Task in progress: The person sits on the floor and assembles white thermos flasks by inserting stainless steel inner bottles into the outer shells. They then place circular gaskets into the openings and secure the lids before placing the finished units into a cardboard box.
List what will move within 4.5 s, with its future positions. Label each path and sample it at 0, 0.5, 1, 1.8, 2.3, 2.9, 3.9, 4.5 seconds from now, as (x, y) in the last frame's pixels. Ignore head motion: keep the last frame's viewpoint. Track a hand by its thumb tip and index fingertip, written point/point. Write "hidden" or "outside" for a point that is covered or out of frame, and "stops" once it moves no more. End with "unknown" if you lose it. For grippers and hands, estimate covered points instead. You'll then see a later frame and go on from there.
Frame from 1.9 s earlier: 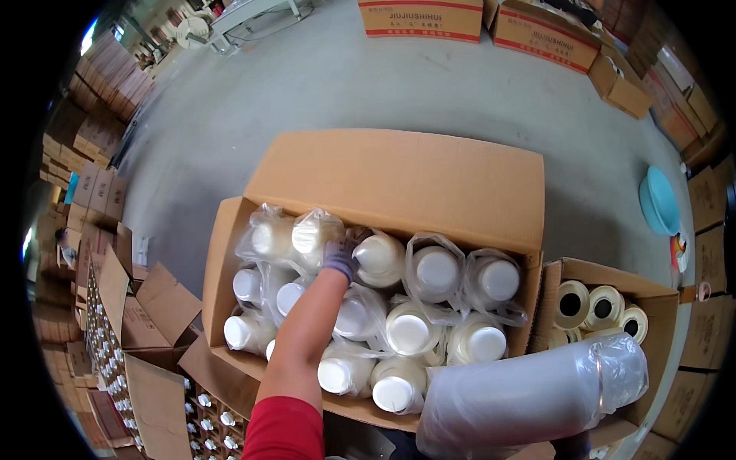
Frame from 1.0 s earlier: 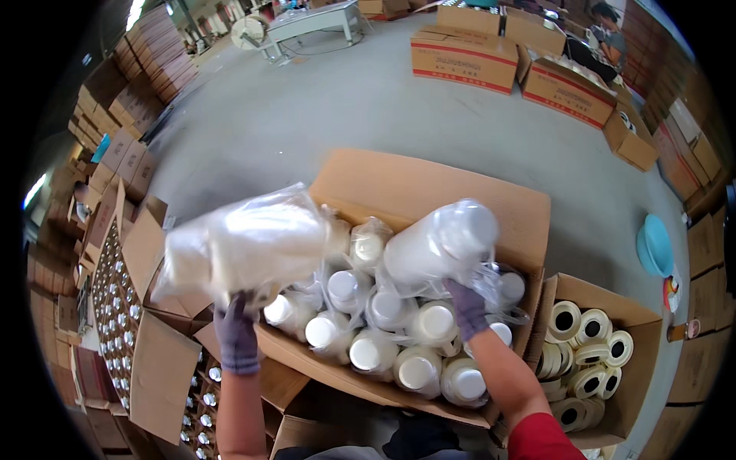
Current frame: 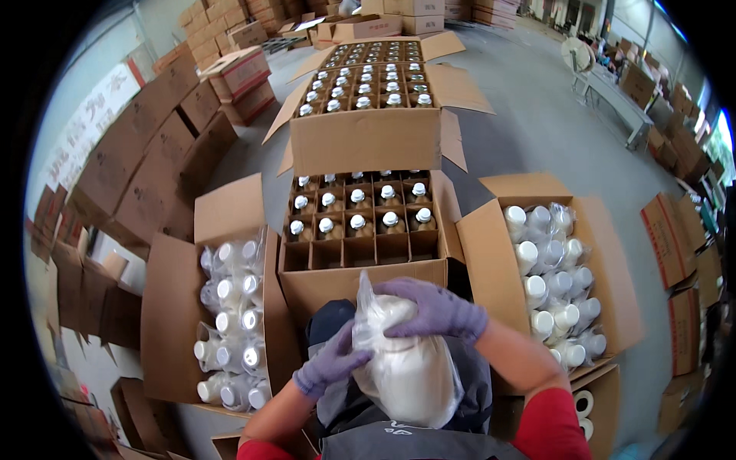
white thermos shell with handle: (405, 359) (329, 329) (334, 315) (336, 307) (301, 329) (339, 298) (377, 372) (377, 372)
clear plastic bag: (403, 351) (392, 217) (390, 245) stops
white thermos cup lid: (389, 316) (363, 284) (356, 275) (379, 219) (393, 250) stops
shiny silver inner bottle: (299, 231) (299, 231) (299, 231) (299, 231) (299, 231) (292, 230) (411, 244) (438, 289)
left hand: (369, 356)/(372, 318) (334, 287)/(351, 264) (348, 322)/(339, 290) (306, 332)/(306, 310) (300, 378)/(288, 368) (331, 339)/(326, 322) (335, 237)/(365, 223) (353, 292)/(393, 256)
right hand: (390, 338)/(378, 285) (416, 163)/(420, 159) (372, 264)/(372, 250) (386, 234)/(377, 201) (366, 227)/(368, 218) (295, 234)/(286, 216) (464, 228)/(457, 199) (497, 267)/(487, 242)

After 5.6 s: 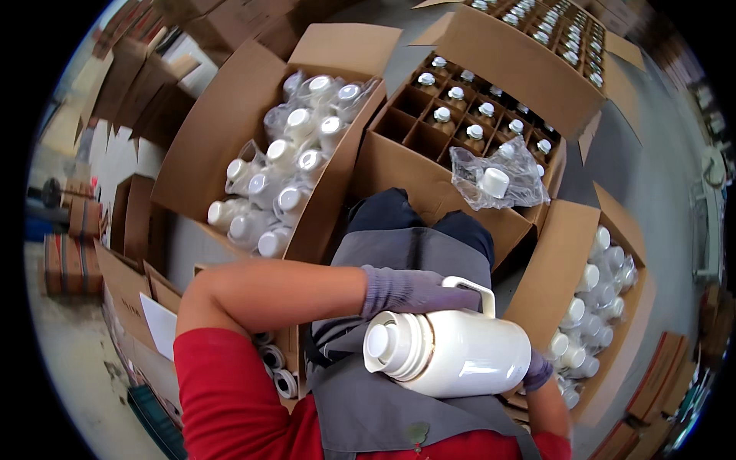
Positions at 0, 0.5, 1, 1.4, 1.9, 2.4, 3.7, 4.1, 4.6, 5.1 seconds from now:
white thermos shell with handle: (454, 353) (461, 321) (446, 315) (442, 315) (458, 316) (428, 344) (416, 331) stops
shiny silver inner bottle: hidden hidden hidden hidden hidden (476, 356) hidden hidden (485, 374) (485, 374)
white threaded base with black centre: hidden hidden hidden hidden hidden hidden (537, 395) (536, 397) (570, 391) (582, 388)
left hand: (479, 303)/(471, 313) (415, 345)/(464, 312) (409, 330)/(444, 320) (399, 336)/(423, 298) (294, 334)/(291, 334) (394, 348)/(439, 307) (529, 365)/(539, 378) (538, 389)/(561, 365) (555, 396)/(587, 354) (550, 394)/(603, 389)
right hand: (495, 333)/(484, 320) (475, 353)/(483, 332) (465, 354)/(467, 326) (469, 341)/(461, 317) (527, 315)/(521, 299) (450, 431)/(459, 434) (550, 410)/(576, 404) (523, 444)/(570, 356) (522, 439)/(617, 356) (567, 420)/(603, 338)

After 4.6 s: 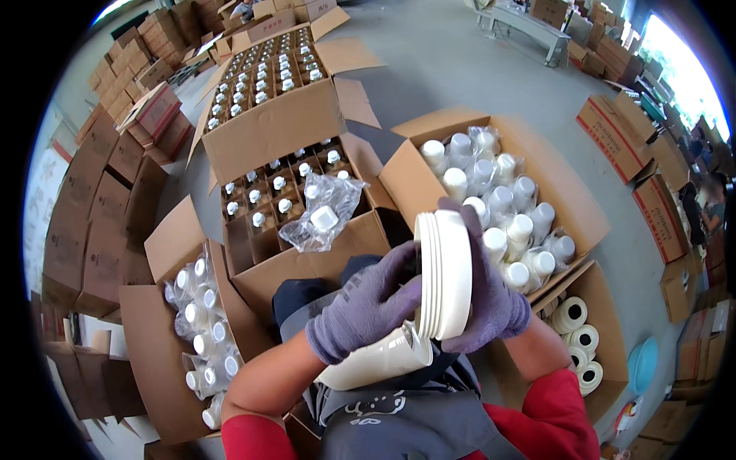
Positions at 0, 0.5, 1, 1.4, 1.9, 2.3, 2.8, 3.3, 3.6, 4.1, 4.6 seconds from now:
white thermos shell with handle: (374, 359) (374, 359) (374, 359) (365, 354) (373, 355) (378, 359) (371, 353) (369, 343) (374, 345) (375, 342) (329, 309)
white threaded base with black centre: (444, 275) (459, 258) (432, 275) (414, 325) (413, 326) (409, 335) (400, 331) (393, 317) (388, 324) (395, 315) (296, 268)
left hand: (429, 294)/(423, 240) (439, 295)/(462, 237) (410, 308)/(437, 298) (351, 345)/(342, 322) (353, 347)/(343, 330) (344, 362)/(335, 338) (335, 364)/(322, 341) (359, 367)/(336, 360) (339, 375)/(322, 372) (352, 371)/(329, 369) (280, 336)/(282, 334)
right hand: (454, 348)/(456, 204) (483, 289)/(438, 211) (472, 274)/(422, 233) (434, 365)/(413, 280) (434, 371)/(401, 286) (466, 348)/(459, 345) (412, 358)/(387, 303) (390, 351)/(377, 281) (399, 331)/(379, 306) (401, 323)/(409, 313) (330, 230)/(346, 231)

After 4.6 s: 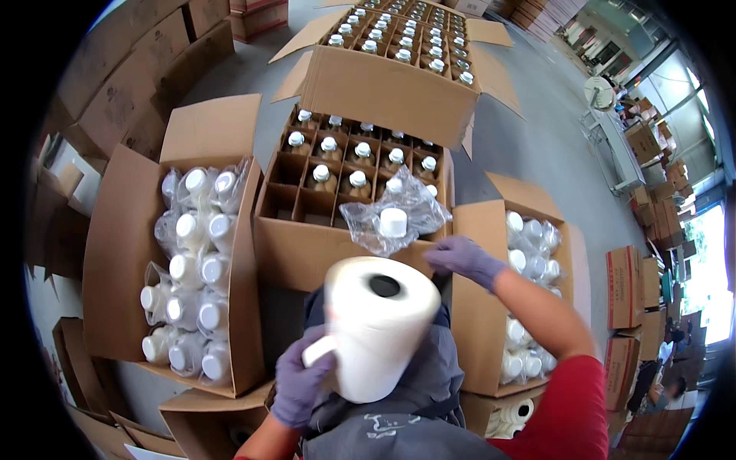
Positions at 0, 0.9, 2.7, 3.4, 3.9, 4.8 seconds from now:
white thermos shell with handle: (374, 331) (306, 243) (379, 332) (376, 356) (112, 245) (149, 279)
clear plastic bag: (393, 216) (393, 216) (379, 286) (384, 356) (131, 237) (151, 273)
white thermos cup lid: (392, 222) (396, 252) (383, 406) hidden hidden (140, 286)
white threaded base with black centre: (383, 289) (231, 234) (374, 268) (369, 296) hidden hidden
left hand: (330, 354)/(326, 347) (289, 283)/(303, 266) (326, 358)/(325, 344) (333, 441)/(330, 437) (117, 275)/(89, 251) (145, 289)/(129, 273)
right hand: (421, 258)/(429, 265) (408, 270)/(409, 242) (434, 378)/(428, 370) (372, 371)/(361, 365) (151, 243)/(144, 232) (173, 251)/(173, 242)

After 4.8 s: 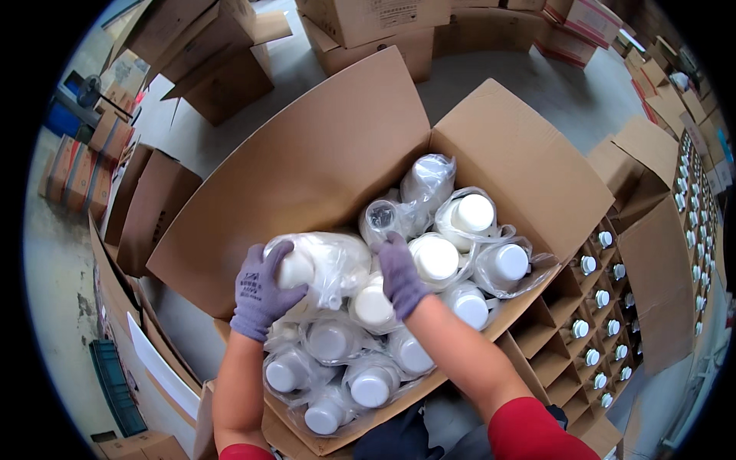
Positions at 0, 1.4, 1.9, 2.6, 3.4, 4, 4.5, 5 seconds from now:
white thermos shell with handle: (314, 268) (348, 265) (359, 250) (355, 273) stops
clear plastic bag: (324, 269) (346, 262) (370, 242) (362, 264) stops
white thermos cup lid: (293, 268) hidden (351, 247) (348, 267) stops
grey thermos shell with handle: (383, 223) (389, 188) (576, 249) outside outside outside outside outside
clear plastic bag: (383, 221) (392, 184) (589, 239) outside outside (557, 411) (561, 389) (561, 389)
grey thermos cup lid: (382, 219) (397, 150) (514, 282) outside (549, 455) (566, 379) hidden hidden
shiny silver inner bottle: (577, 333) (577, 333) (577, 333) (577, 333) (577, 333) (577, 333) (577, 333) (556, 316)
left hand: (302, 289)/(290, 248) (342, 285)/(349, 251) (353, 255)/(347, 226) outside (586, 424)/(577, 428) outside outside outside
right hand: (370, 252)/(374, 235) (409, 151)/(399, 138) (627, 247)/(621, 208) outside (587, 438)/(591, 411) (555, 411)/(568, 391) outside (551, 321)/(560, 300)

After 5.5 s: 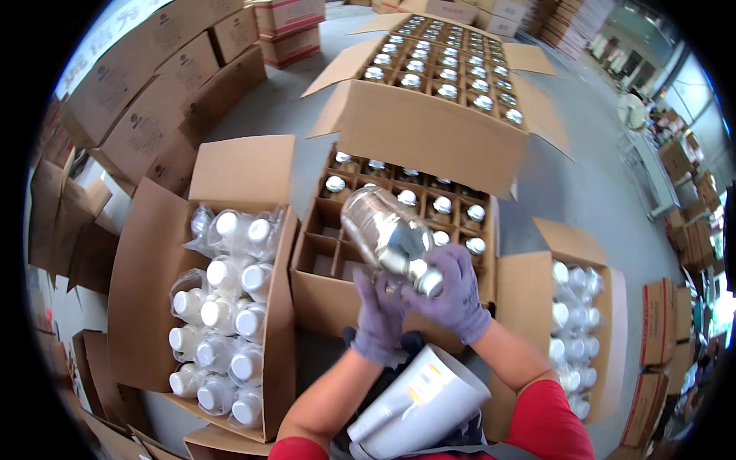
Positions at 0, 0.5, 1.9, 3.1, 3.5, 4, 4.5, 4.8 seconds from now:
grey thermos shell with handle: (420, 405) (420, 405) (444, 442) (450, 454) (441, 452) (427, 443) (408, 384) (408, 384)
clear plastic bag: (397, 273) (397, 273) (397, 273) (397, 273) (397, 273) (397, 273) (431, 263) (419, 256)
shiny silver inner bottle: (389, 236) (517, 310) hidden hidden hidden hidden (412, 358) (412, 358)
left hand: (364, 285)/(390, 271) (493, 325)/(497, 273) (447, 440)/(455, 428) outside outside/(440, 459) (364, 443)/(390, 420) (349, 257)/(353, 259) (379, 243)/(383, 241)
right hand: (409, 289)/(422, 252) (557, 318)/(557, 277) (489, 425)/(472, 408) outside/(460, 441) outside/(446, 444) (426, 293)/(429, 277) (462, 227)/(452, 225) (450, 250)/(442, 244)

